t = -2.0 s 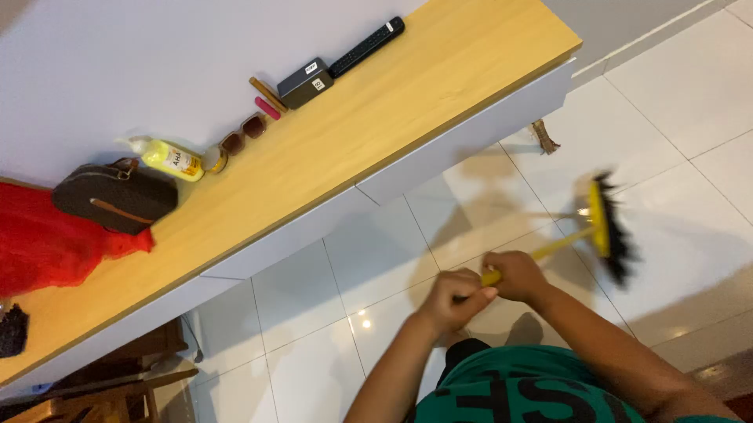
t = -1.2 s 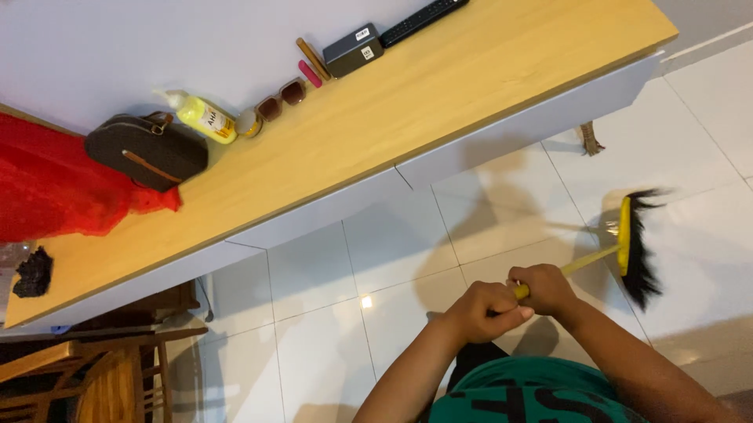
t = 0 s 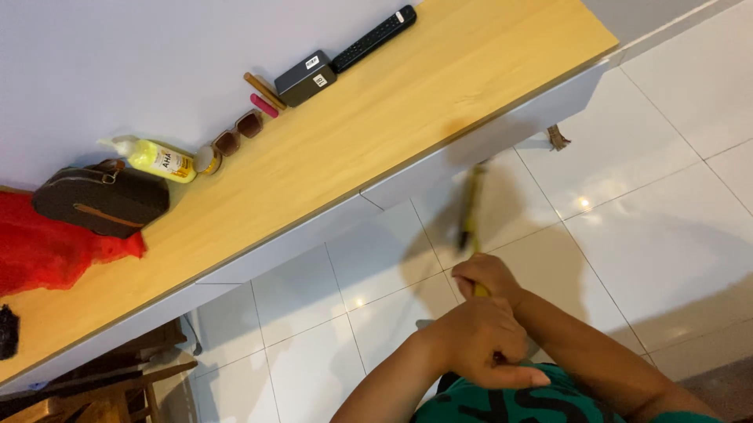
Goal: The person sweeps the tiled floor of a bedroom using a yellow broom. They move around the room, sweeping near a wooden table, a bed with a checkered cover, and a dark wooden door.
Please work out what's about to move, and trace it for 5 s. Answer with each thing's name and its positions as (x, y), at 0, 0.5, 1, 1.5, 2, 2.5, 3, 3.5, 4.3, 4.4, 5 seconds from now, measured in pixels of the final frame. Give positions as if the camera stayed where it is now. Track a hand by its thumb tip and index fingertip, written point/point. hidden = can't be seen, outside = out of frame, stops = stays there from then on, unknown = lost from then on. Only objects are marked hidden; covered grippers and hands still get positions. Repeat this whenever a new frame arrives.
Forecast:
yellow broom with black bristles: (472, 217) (565, 229) (586, 251) (722, 256) (672, 289) (743, 265) (665, 256) (589, 220) (661, 204) (607, 195) (742, 179)
left hand: (537, 388)/(490, 366) (556, 309)/(533, 312) (679, 403)/(613, 364) (651, 352)/(602, 324) (639, 356)/(600, 339) (691, 359)/(642, 345) (594, 317)/(570, 317) (664, 337)/(598, 308) (650, 221)/(593, 224) (667, 237)/(610, 224) (609, 216)/(571, 210)
right hand: (459, 284)/(456, 276) (516, 275)/(512, 268) (541, 299)/(543, 294) (574, 259)/(580, 257) (569, 297)/(568, 282) (568, 275)/(563, 259) (560, 285)/(560, 275) (526, 258)/(521, 244) (544, 216)/(542, 198) (521, 229)/(522, 215) (571, 207)/(577, 206)

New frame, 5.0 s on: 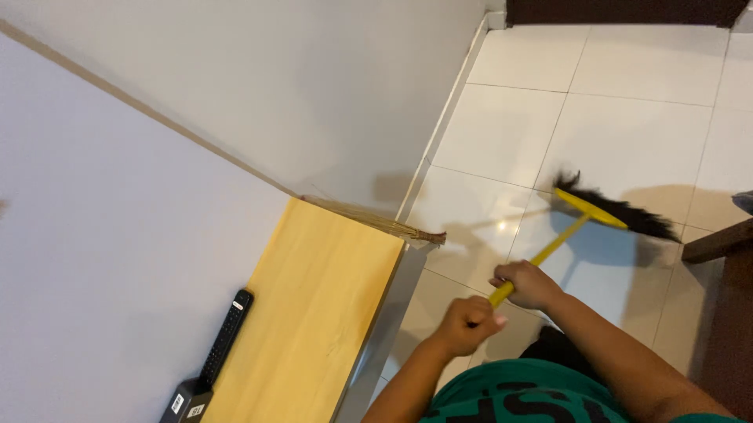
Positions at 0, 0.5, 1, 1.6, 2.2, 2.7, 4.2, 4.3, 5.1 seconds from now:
yellow broom with black bristles: (586, 215) (460, 230) (510, 154) (593, 120) (564, 135) (560, 125) outside outside outside
left hand: (502, 321)/(473, 329) (504, 286)/(478, 297) (472, 231)/(447, 252) (522, 202)/(500, 222) (568, 206)/(539, 218) (621, 172)/(582, 181) outside outside/(752, 140) outside
right hand: (496, 287)/(500, 284) (461, 278)/(462, 272) (441, 228)/(440, 224) (501, 207)/(509, 206) (516, 206)/(526, 207) (517, 191)/(515, 192) (674, 155)/(673, 145) (661, 173)/(684, 154) (745, 181)/outside

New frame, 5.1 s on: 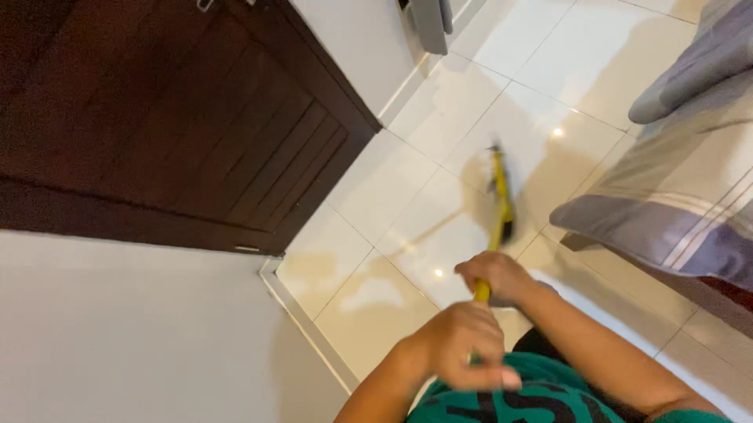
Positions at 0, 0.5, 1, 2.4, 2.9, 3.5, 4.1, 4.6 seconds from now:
yellow broom with black bristles: (502, 207) (551, 149) (586, 65) outside outside outside outside outside
left hand: (513, 379)/(472, 365) (562, 219)/(526, 221) (549, 54)/(521, 66) outside outside outside outside outside
right hand: (467, 296)/(456, 280) (504, 219)/(500, 206) (525, 135)/(520, 128) outside outside outside outside outside

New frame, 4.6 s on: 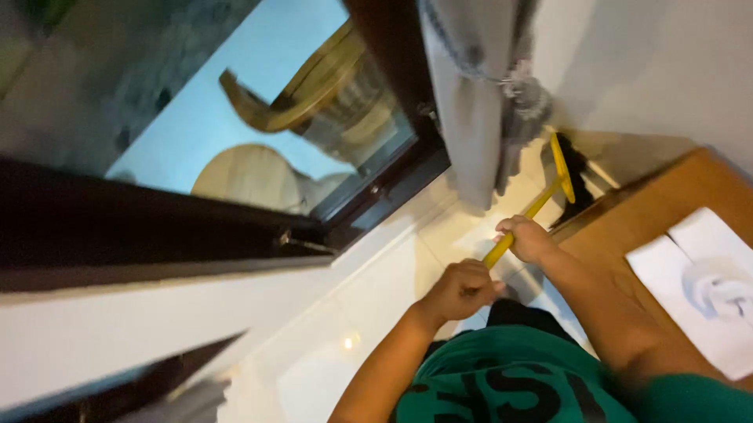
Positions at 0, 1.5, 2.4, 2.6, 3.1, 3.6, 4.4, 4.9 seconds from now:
yellow broom with black bristles: (560, 180) (575, 76) (493, 100) (455, 137) (484, 133) (604, 133) (703, 157) (726, 133)
left hand: (500, 289)/(478, 297) (669, 58)/(655, 104) (564, 90)/(589, 113) (562, 77)/(577, 105) (561, 74)/(578, 77) outside outside outside
right hand: (494, 238)/(497, 231) (565, 177)/(554, 178) (519, 172)/(518, 171) (498, 178)/(499, 176) (522, 164)/(522, 167) (681, 133)/(673, 143) outside/(748, 134) (746, 118)/(727, 122)

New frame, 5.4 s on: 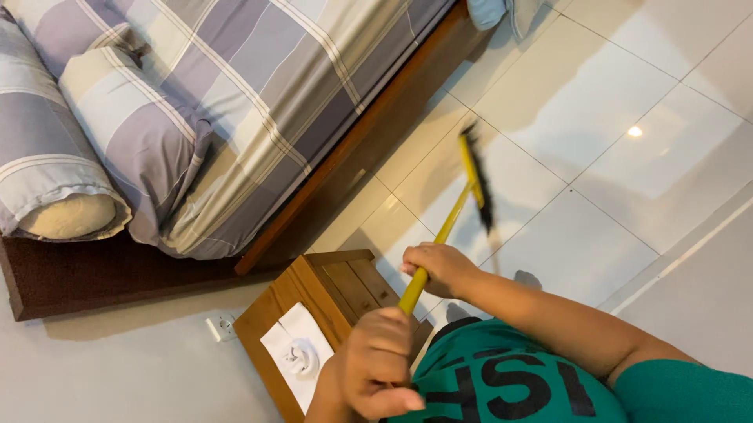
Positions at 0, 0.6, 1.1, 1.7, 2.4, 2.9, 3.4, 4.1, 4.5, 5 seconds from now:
yellow broom with black bristles: (471, 183) (570, 161) (569, 194) (392, 259) (366, 234) (468, 201) (362, 225) (405, 141) (258, 226) (290, 211)
left hand: (418, 399)/(383, 381) (487, 296)/(455, 305) (521, 294)/(498, 298) (470, 357)/(445, 350) (371, 388)/(363, 395) (420, 272)/(423, 290) (433, 251)/(410, 262) (346, 164)/(356, 181) (280, 219)/(282, 234) (302, 210)/(314, 212)
right hand: (407, 267)/(414, 265) (478, 236)/(479, 235) (514, 252)/(504, 246) (409, 313)/(413, 309) (374, 304)/(375, 299) (449, 255)/(446, 244) (411, 239)/(399, 232) (398, 173)/(397, 169) (351, 197)/(352, 193) (341, 215)/(343, 211)

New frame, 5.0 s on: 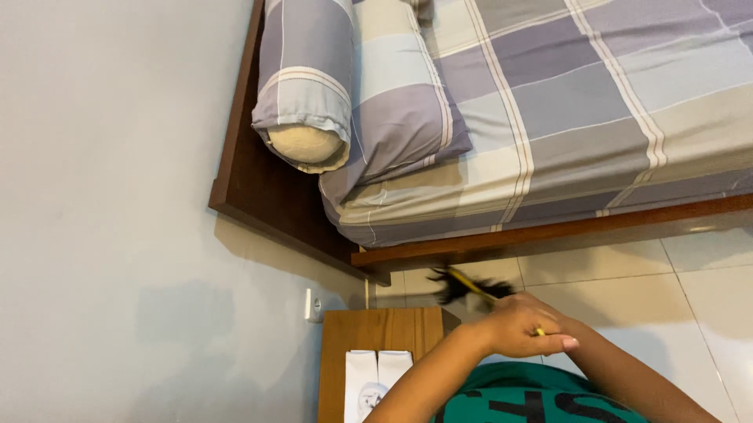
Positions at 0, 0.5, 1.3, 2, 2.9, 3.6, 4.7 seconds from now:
yellow broom with black bristles: (473, 287) (507, 283) (674, 305) outside outside (652, 326) outside
left hand: (569, 347)/(560, 345) (532, 372)/(490, 361) (571, 334)/(539, 349) (651, 369)/(627, 384) (668, 354)/(651, 372) outside/(730, 404) (645, 347)/(647, 384)
right hand: (502, 314)/(501, 309) (487, 329)/(479, 310) (543, 327)/(540, 308) (615, 356)/(610, 341) (642, 343)/(640, 338) (632, 352)/(620, 347) (633, 363)/(627, 360)

